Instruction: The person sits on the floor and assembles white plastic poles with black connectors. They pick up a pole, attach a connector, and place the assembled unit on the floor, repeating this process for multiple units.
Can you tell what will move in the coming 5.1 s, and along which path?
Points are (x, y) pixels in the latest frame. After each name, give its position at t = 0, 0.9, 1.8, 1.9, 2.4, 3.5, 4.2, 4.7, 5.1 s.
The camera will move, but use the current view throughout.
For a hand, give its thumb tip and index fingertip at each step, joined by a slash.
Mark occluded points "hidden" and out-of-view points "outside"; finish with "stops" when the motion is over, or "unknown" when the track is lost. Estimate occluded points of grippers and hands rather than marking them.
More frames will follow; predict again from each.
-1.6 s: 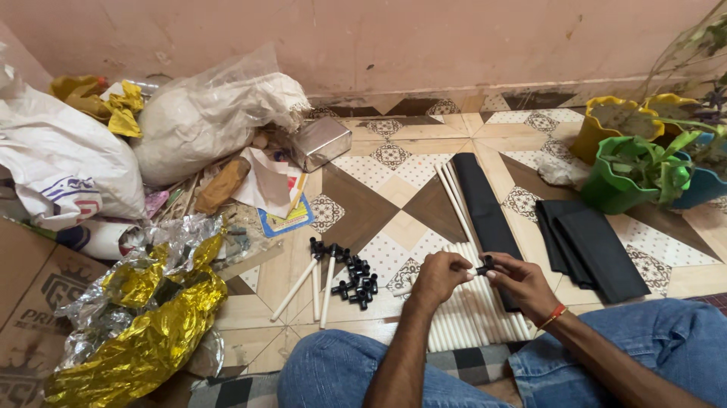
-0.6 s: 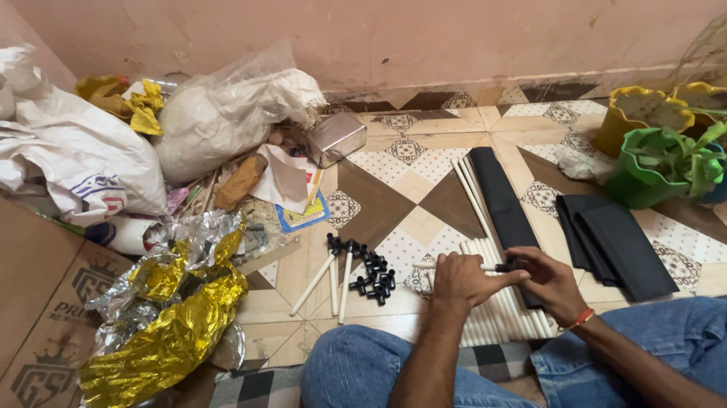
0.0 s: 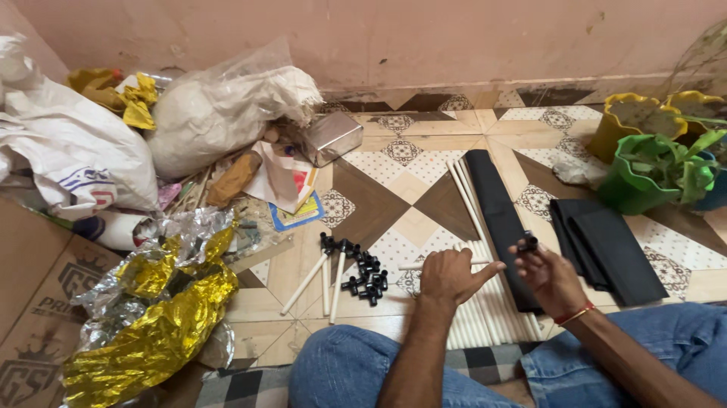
white plastic pole: (444, 265) (443, 260) (450, 269) (445, 274) (446, 276) (437, 269) (392, 237) (325, 268) (328, 275)
black plastic connector: (528, 244) (497, 255) (499, 253) (497, 258) (502, 254) (484, 271) (440, 224) (332, 229) (338, 235)
left hand: (505, 267)/(463, 268) (506, 267)/(464, 269) (501, 253)/(469, 278) (494, 247)/(465, 279) (490, 256)/(465, 277) (507, 282)/(456, 286) (452, 211)/(434, 242) (340, 248)/(322, 246) (356, 262)/(349, 259)
right hand: (537, 249)/(522, 243) (517, 262)/(500, 258) (512, 264)/(498, 250) (509, 266)/(501, 245) (512, 263)/(504, 250) (502, 277)/(485, 272) (522, 255)/(506, 251) stops

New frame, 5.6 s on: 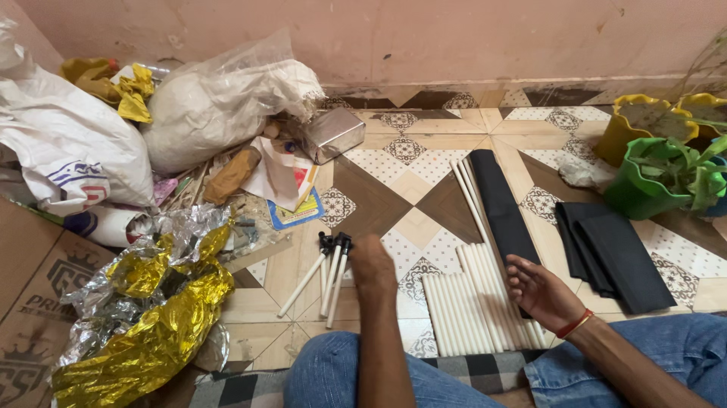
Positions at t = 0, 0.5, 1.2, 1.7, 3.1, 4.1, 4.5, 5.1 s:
white plastic pole: hidden hidden hidden hidden (449, 282) (436, 268) stops
left hand: (373, 245)/(381, 255) (487, 279)/(487, 267) (428, 266)/(432, 260) (433, 284)/(434, 275) (489, 272)/(486, 271) (495, 293)/(469, 288) (513, 285)/(464, 280) (507, 286)/(463, 280)
right hand: (525, 261)/(508, 259) (507, 280)/(490, 270) (505, 282)/(493, 274) (505, 282)/(493, 275) (510, 277)/(503, 258) (497, 298)/(489, 266) (499, 294)/(496, 264) (500, 300)/(493, 268)

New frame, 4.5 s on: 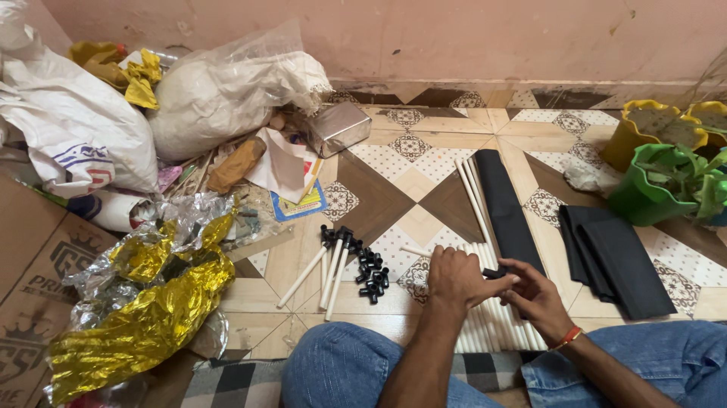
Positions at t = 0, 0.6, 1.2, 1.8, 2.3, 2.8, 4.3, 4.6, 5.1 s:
white plastic pole: (443, 260) (443, 262) (442, 266) (445, 266) (405, 260) (340, 274) (341, 283) stops
black plastic connector: (494, 273) (494, 277) (493, 276) (495, 276) (454, 234) (345, 231) stops
left hand: (517, 285)/(468, 277) (512, 286)/(467, 278) (513, 290)/(468, 280) (505, 292)/(480, 292) (470, 238)/(429, 245) (348, 252)/(334, 245) (444, 273)/(443, 255) (441, 293)/(438, 267) (460, 279)/(453, 262)
right hand: (503, 293)/(501, 263) (503, 299)/(497, 267) (502, 296)/(497, 267) (501, 298)/(496, 268) (511, 281)/(505, 258) stops

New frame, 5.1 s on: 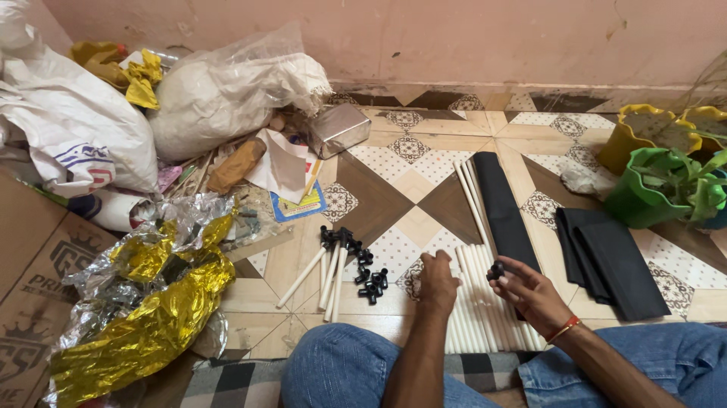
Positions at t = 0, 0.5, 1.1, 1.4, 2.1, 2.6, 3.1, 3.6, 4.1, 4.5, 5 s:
white plastic pole: (438, 297) (450, 288) (452, 284) (449, 274) (437, 263) (438, 263) (399, 236) (336, 277) (356, 296) stops
black plastic connector: (495, 271) (501, 270) (507, 268) (502, 271) (487, 274) (488, 275) (421, 207) (337, 236) (368, 260) stops
left hand: (456, 281)/(449, 264) (481, 269)/(476, 275) (485, 274)/(477, 274) (494, 273)/(473, 275) (503, 285)/(466, 278) (505, 283)/(470, 280) (424, 218)/(418, 229) (357, 259)/(337, 250) (396, 265)/(396, 265) (407, 252)/(409, 256) (462, 272)/(463, 252)
right hand: (506, 279)/(499, 262) (508, 273)/(498, 261) (516, 268)/(497, 265) (511, 271)/(493, 270) (503, 282)/(484, 272) (507, 280)/(489, 274) (507, 281)/(492, 275) stops

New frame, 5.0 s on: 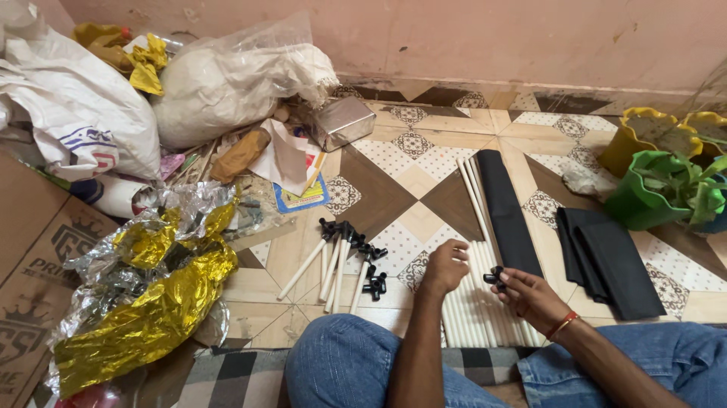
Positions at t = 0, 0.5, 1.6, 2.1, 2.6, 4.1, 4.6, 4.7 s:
white plastic pole: hidden hidden (451, 290) (445, 266) (444, 272) (454, 270) (458, 283) (458, 280)
black plastic connector: (495, 278) (496, 279) (502, 266) (493, 270) (516, 262) (508, 264) (516, 268) (516, 267)
left hand: (466, 267)/(467, 248) (443, 281)/(441, 266) (490, 268)/(485, 274) (509, 271)/(469, 276) (493, 251)/(469, 279) (496, 267)/(484, 266) (497, 268)/(486, 271) (498, 269)/(488, 273)
right hand: (507, 276)/(496, 276) (507, 277)/(495, 277) (513, 274)/(505, 260) (503, 282)/(497, 268) (521, 271)/(518, 255) (509, 275)/(502, 255) (510, 277)/(515, 254) (511, 277)/(515, 253)

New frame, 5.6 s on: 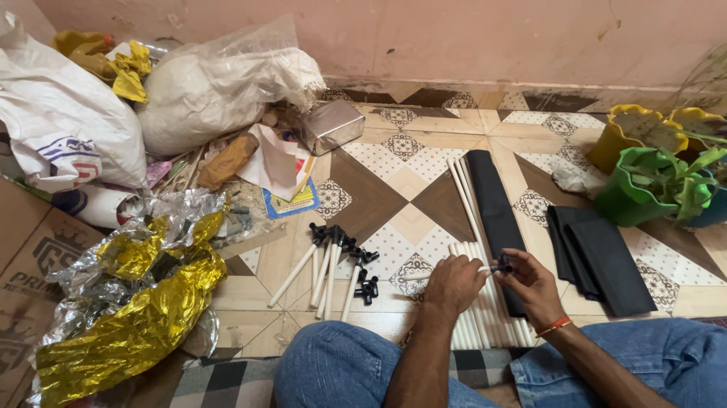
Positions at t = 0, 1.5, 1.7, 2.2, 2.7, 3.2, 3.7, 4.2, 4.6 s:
white plastic pole: (448, 274) (438, 261) (412, 259) (338, 283) (343, 288) stops
black plastic connector: (502, 265) (486, 274) (464, 244) (353, 238) (352, 241) stops
left hand: (487, 273)/(477, 271) (509, 295)/(469, 279) (473, 250)/(443, 249) (356, 250)/(347, 246) (376, 259)/(370, 255) (382, 257)/(375, 253) (479, 284)/(476, 282) (437, 271)/(439, 262) (443, 279)/(442, 263)
right hand: (502, 276)/(503, 254) (505, 272)/(492, 270) (505, 273)/(493, 270) (506, 273)/(494, 271) (507, 273)/(495, 271) (507, 274)/(493, 272) (492, 285)/(481, 274) stops

